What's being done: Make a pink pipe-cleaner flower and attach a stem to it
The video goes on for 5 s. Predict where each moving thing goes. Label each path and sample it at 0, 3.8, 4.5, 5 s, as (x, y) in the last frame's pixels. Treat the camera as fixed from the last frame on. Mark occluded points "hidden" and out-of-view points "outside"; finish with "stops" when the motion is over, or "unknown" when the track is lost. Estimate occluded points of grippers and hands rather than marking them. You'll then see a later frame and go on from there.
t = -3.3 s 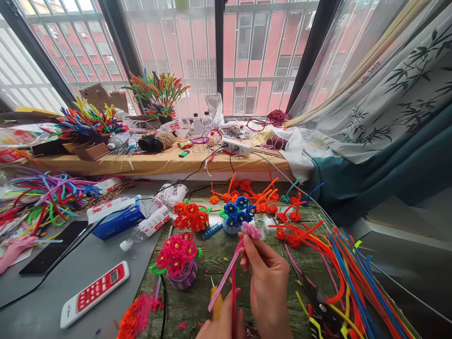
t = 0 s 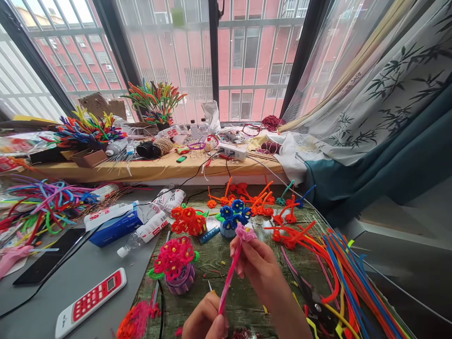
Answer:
light pink pipe-cleaner flower: (244, 234) hidden (251, 332) (248, 324)
dark pink pipe-cleaner stem: (227, 282) hidden outside outside

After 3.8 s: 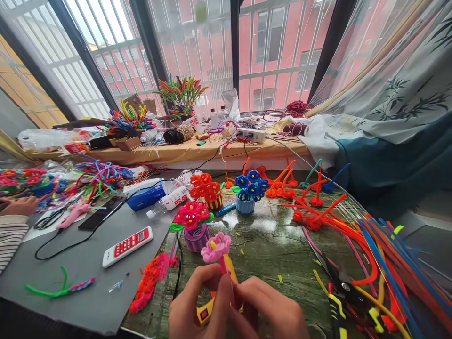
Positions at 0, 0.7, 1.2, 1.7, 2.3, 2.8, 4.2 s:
light pink pipe-cleaner flower: hidden (254, 261) (252, 254) (254, 195) (258, 192) stops
dark pink pipe-cleaner stem: hidden (253, 293) (250, 292) (246, 229) (250, 218) (250, 227) (257, 238)

